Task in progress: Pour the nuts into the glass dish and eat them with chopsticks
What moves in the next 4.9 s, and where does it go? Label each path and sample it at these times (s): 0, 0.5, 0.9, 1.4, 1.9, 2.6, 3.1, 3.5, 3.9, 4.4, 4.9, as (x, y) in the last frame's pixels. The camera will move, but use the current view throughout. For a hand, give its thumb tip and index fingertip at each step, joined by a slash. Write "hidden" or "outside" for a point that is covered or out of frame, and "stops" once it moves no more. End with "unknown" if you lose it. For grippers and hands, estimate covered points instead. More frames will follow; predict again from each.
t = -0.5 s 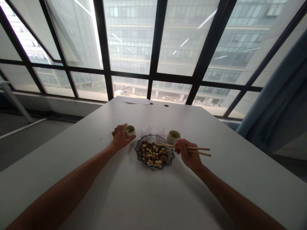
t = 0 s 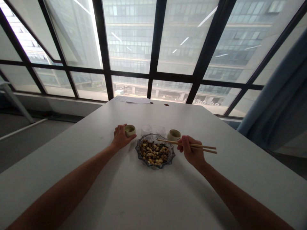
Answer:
pair of wooden chopsticks: (187, 145) (189, 145) (183, 151) (186, 145) (182, 144) (182, 145) (182, 146) (182, 145) (183, 145) stops
left hand: (134, 135)/(127, 125) (134, 135)/(128, 125) (134, 135)/(128, 124) (134, 135)/(129, 124) (134, 136)/(131, 123) (136, 136)/(132, 123) (136, 136)/(131, 124) (137, 137)/(132, 125) (136, 137)/(131, 125) (139, 130)/(135, 121) (149, 132)/(148, 121)
right hand: (182, 136)/(178, 144) (180, 138)/(181, 148) (172, 145)/(181, 155) (178, 139)/(178, 148) (186, 135)/(181, 142) (186, 137)/(180, 144) (187, 135)/(180, 144) (187, 136)/(180, 144) (188, 136)/(180, 144) stops

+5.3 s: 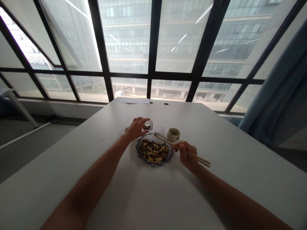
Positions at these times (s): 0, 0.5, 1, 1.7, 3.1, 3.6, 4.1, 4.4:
pair of wooden chopsticks: (182, 150) (168, 134) (187, 138) (184, 141) (183, 138) (178, 142) (183, 149) (186, 153)
right hand: (180, 145)/(174, 148) (160, 131)/(162, 135) (182, 127)/(180, 140) (177, 129)/(176, 143) (176, 129)/(174, 139) (172, 135)/(170, 142) (178, 143)/(175, 149) (183, 144)/(177, 149)

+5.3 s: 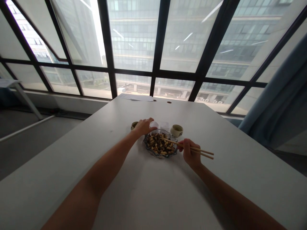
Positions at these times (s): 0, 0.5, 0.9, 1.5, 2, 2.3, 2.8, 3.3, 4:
right hand: (185, 139)/(179, 145) (185, 139)/(179, 145) (185, 138)/(179, 145) (193, 135)/(184, 142) (190, 136)/(182, 142) (190, 137)/(181, 143) (191, 137)/(182, 143) (191, 137)/(182, 143) (194, 136)/(184, 141)

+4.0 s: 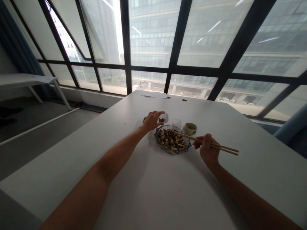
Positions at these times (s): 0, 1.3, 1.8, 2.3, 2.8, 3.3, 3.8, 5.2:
pair of wooden chopsticks: (206, 142) (207, 139) (183, 121) (202, 130) (204, 132) (198, 135) (194, 136) (204, 132)
left hand: (163, 123)/(165, 113) (162, 123)/(162, 115) (163, 123)/(162, 114) (164, 123)/(163, 115) (153, 123)/(145, 113) (153, 126)/(147, 117) stops
right hand: (208, 133)/(197, 139) (217, 131)/(203, 136) (181, 116)/(179, 122) (198, 121)/(192, 131) (203, 122)/(195, 131) (194, 126)/(190, 136) (193, 125)/(190, 137) (198, 123)/(196, 132)

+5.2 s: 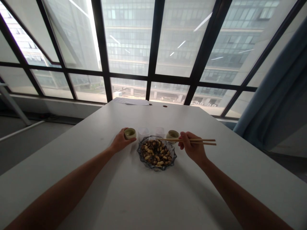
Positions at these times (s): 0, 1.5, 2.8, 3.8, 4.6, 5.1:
pair of wooden chopsticks: (187, 141) (186, 140) (187, 136) (188, 138) (182, 140) (180, 143)
right hand: (179, 133)/(179, 141) (177, 133)/(178, 143) (193, 123)/(188, 134) (185, 129)/(180, 139) (185, 129)/(183, 139) (186, 133)/(181, 142)

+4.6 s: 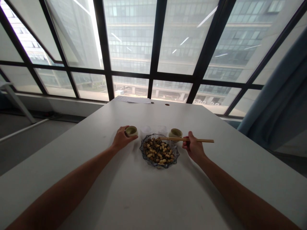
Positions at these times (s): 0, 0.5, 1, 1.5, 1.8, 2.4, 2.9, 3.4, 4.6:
pair of wooden chopsticks: (186, 139) (183, 142) (184, 143) (183, 143) (184, 141) (190, 140) (191, 137) (187, 142) (195, 143)
left hand: (137, 136)/(130, 127) (137, 135)/(131, 126) (140, 133)/(136, 121) (147, 134)/(147, 122) (146, 132)/(151, 119) (151, 133)/(155, 120) (151, 133)/(152, 120) (149, 133)/(149, 122) (151, 134)/(150, 127)
right hand: (188, 128)/(186, 138) (189, 132)/(184, 142) (191, 133)/(185, 142) (190, 133)/(184, 142) (192, 131)/(185, 140) (190, 134)/(183, 137) (186, 129)/(181, 136) (177, 136)/(181, 144) (183, 136)/(188, 148)

